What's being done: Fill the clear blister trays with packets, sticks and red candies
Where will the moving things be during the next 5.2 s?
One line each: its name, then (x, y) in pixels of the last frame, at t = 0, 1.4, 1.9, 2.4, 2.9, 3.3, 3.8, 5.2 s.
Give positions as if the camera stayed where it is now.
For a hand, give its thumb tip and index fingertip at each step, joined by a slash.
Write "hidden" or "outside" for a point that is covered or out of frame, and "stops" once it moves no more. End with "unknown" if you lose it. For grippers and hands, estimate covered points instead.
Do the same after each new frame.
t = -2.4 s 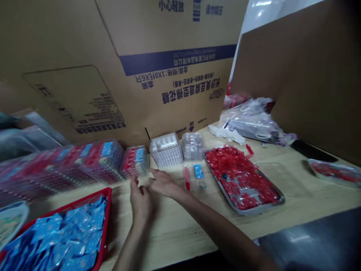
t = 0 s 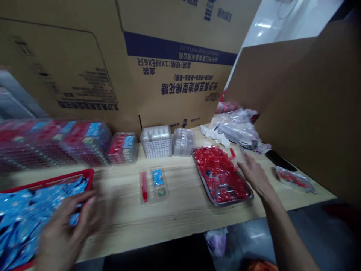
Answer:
clear blister tray for red candies: (257, 172) (198, 190) (183, 175) (177, 194) (182, 194) stops
handful of red candies: hidden hidden hidden (213, 164) (201, 172) (189, 175) (196, 177) (183, 184)
left hand: (110, 198)/(113, 191) (185, 178)/(183, 179) (170, 189)/(174, 187) (185, 215)/(188, 195) (195, 169)/(195, 169) (190, 170)/(187, 171) (170, 170)/(167, 171) (183, 183)/(183, 180)
right hand: (233, 163)/(237, 155) (230, 168)/(236, 157) (227, 172)/(223, 160) (212, 166)/(210, 156) (201, 169)/(196, 162) (189, 180)/(184, 164) (190, 175)/(189, 174) (183, 190)/(179, 175)

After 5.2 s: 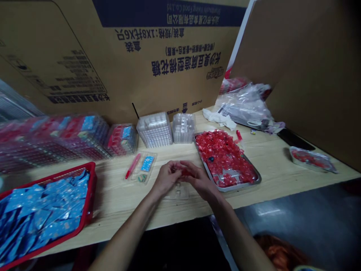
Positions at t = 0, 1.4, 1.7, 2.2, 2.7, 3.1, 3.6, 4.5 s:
handful of red candies: (183, 172) (179, 173) (198, 164) (181, 178) (179, 180) (178, 175) (178, 172) (182, 176)
left hand: (182, 171)/(183, 167) (178, 175)/(178, 169) (165, 170)/(165, 165) (171, 167)/(171, 162) (178, 172)/(184, 174) (178, 174)/(182, 170) (177, 176)/(181, 173) (179, 179)/(183, 174)
right hand: (182, 178)/(179, 164) (182, 173)/(185, 178) (199, 166)/(201, 169) (182, 180)/(184, 183) (184, 184)/(181, 185) (181, 180)/(181, 182) (184, 177)/(182, 172) (188, 172)/(186, 167)

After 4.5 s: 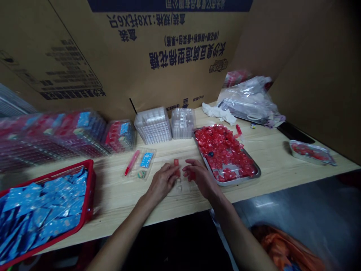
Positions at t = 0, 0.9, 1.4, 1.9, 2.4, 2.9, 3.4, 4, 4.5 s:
left hand: (178, 174)/(183, 169) (181, 169)/(180, 163) (174, 170)/(177, 169) (148, 162)/(154, 159) (168, 180)/(177, 174) (180, 182)/(187, 184) (180, 175)/(179, 169) (181, 176)/(180, 171) (178, 177)/(181, 172)
right hand: (188, 167)/(185, 162) (184, 172)/(182, 170) (182, 174)/(180, 175) (196, 184)/(194, 183) (187, 176)/(186, 173) (186, 176)/(184, 174) (179, 181)/(176, 170) (181, 176)/(179, 174) (182, 179)/(181, 178)

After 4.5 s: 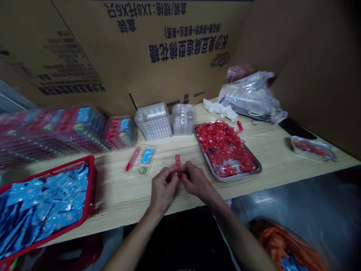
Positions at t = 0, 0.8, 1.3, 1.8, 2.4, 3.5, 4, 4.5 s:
clear blister tray with blue packet and red stick: (140, 160) (140, 160) (140, 160) (140, 160) (141, 164) (129, 151) (109, 122) (108, 123)
clear blister tray for red candies: (178, 170) (178, 170) (152, 182) (128, 155) (135, 161) (125, 152) (105, 122) (106, 122)
handful of red candies: (179, 168) (176, 169) (165, 173) (136, 151) (139, 158) (130, 153) (109, 123) hidden
left hand: (179, 172)/(182, 168) (181, 190)/(187, 186) (152, 197)/(157, 192) (125, 163)/(120, 157) (128, 171)/(135, 164) (107, 166)/(101, 159) (97, 149)/(102, 134) (120, 132)/(122, 123)
right hand: (183, 175)/(181, 173) (184, 173)/(181, 169) (186, 169)/(188, 163) (145, 156)/(143, 146) (153, 158)/(147, 157) (139, 151)/(142, 142) (91, 125)/(101, 123) (171, 115)/(182, 102)

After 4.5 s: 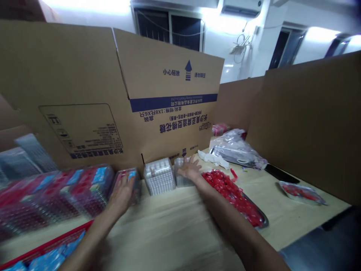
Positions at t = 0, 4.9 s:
left hand: (135, 187)/(137, 178) (186, 183)/(182, 172)

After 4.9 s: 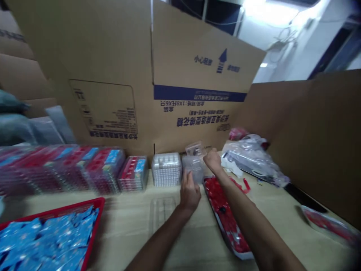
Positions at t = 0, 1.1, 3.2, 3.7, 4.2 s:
empty clear blister tray: (164, 215) (154, 223) (171, 216) stops
empty clear blister tray: hidden (194, 167) (195, 164) (198, 163) (206, 147)
left hand: (196, 183)/(193, 171) (155, 250)/(160, 230) unknown

